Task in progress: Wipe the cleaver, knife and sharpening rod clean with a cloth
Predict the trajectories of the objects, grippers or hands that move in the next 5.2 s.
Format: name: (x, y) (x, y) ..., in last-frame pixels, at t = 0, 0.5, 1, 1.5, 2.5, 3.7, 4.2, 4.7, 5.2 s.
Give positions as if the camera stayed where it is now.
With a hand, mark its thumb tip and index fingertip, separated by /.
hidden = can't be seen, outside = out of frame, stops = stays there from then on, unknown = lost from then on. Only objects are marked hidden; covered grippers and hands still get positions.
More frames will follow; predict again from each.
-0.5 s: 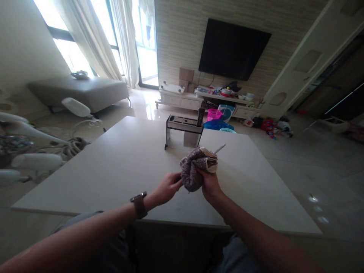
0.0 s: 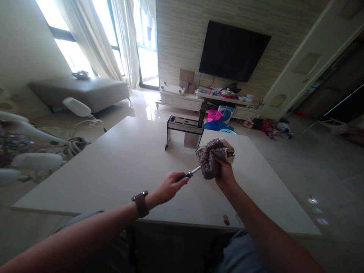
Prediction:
grey-brown fluffy cloth: (214, 156) (221, 152) (195, 169) (202, 165) hidden hidden (198, 165) (204, 162) (226, 151)
black-handled sharpening rod: (198, 168) (200, 165) (197, 168) (200, 167) (193, 159) (201, 169) (197, 163) (201, 166) (198, 168)
left hand: (191, 179)/(186, 186) (188, 175)/(186, 188) (186, 183)/(180, 186) (189, 176)/(185, 189) (177, 172)/(172, 183) (187, 176)/(180, 188) (184, 176)/(178, 185) (189, 176)/(181, 187) (182, 176)/(177, 189)
right hand: (213, 155)/(216, 150) (222, 150)/(220, 147) (193, 170)/(197, 162) (202, 164)/(204, 157) unknown

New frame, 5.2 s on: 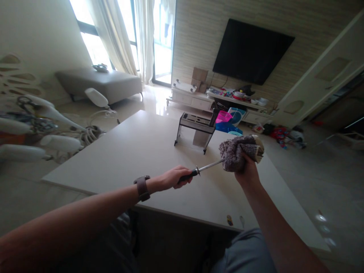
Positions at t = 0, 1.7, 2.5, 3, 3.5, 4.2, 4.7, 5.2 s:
grey-brown fluffy cloth: (239, 152) hidden (206, 168) (230, 154) (221, 158) (210, 163) (221, 159) (231, 156)
black-handled sharpening rod: (211, 165) (208, 165) (210, 162) (209, 164) (205, 153) (214, 158) (211, 162) (209, 162)
left hand: (195, 170)/(189, 182) (192, 176)/(189, 175) (197, 180)/(197, 179) (196, 176)/(194, 178) (191, 169)/(190, 171) (199, 175)/(202, 171) (194, 174)/(194, 174) (191, 173)/(190, 172)

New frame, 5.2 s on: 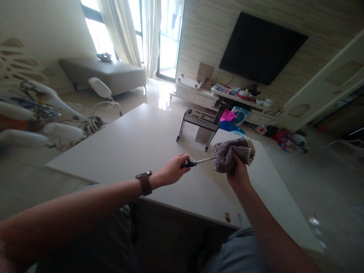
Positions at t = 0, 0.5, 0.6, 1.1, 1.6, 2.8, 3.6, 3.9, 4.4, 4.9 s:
grey-brown fluffy cloth: (231, 154) (207, 163) (206, 164) (229, 154) (236, 154) (218, 156) (223, 154) (206, 162) (226, 154) (215, 159)
black-handled sharpening rod: (209, 159) (211, 160) (210, 159) (209, 161) (209, 160) (200, 164) (206, 159) (209, 157) (207, 162) (207, 162)
left hand: (191, 169)/(189, 167) (196, 174)/(197, 171) (196, 174)/(197, 170) (193, 172)/(188, 172) (191, 169)/(189, 171) (194, 170)/(192, 171) (194, 168)/(192, 174) (197, 173)/(193, 175) (196, 171)/(193, 174) (192, 168)/(190, 177)
right hand: (230, 152)/(232, 148) (205, 162)/(210, 158) (205, 162)/(211, 157) (227, 153)/(231, 150) (234, 151)/(236, 148) (215, 156)/(223, 151) (222, 154)/(224, 149) (202, 163)/(210, 153) (223, 154)/(229, 149) unknown

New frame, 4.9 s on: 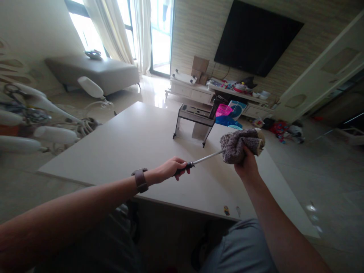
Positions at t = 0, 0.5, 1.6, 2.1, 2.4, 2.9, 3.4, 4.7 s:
grey-brown fluffy cloth: (214, 154) (203, 159) (230, 148) (229, 147) (215, 153) (206, 158) (230, 147) hidden
black-handled sharpening rod: (206, 157) (204, 156) (205, 157) (201, 157) (198, 159) (206, 154) stops

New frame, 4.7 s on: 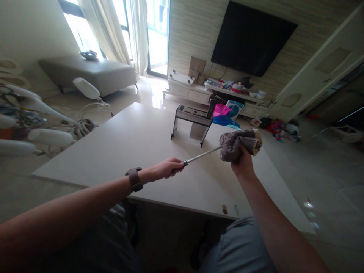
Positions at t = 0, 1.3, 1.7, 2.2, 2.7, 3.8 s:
grey-brown fluffy cloth: hidden (186, 155) (189, 181) (189, 186) (189, 163) (183, 141)
black-handled sharpening rod: (200, 155) (160, 126) (186, 130) (195, 131) (240, 112) (189, 141)
left hand: (188, 165)/(180, 171) (179, 147)/(174, 145) (192, 162)/(189, 161) (192, 157)/(191, 157) (183, 152)/(184, 150) (183, 138)/(190, 140)

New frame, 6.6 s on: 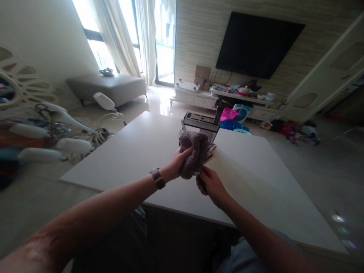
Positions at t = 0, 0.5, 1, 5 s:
grey-brown fluffy cloth: (195, 152) (178, 137) hidden (177, 138)
left hand: (194, 147)/(195, 146) (179, 131)/(179, 129) unknown
right hand: (196, 169)/(196, 176) (196, 171)/(196, 178) (199, 172)/(202, 171) (197, 169)/(200, 171)

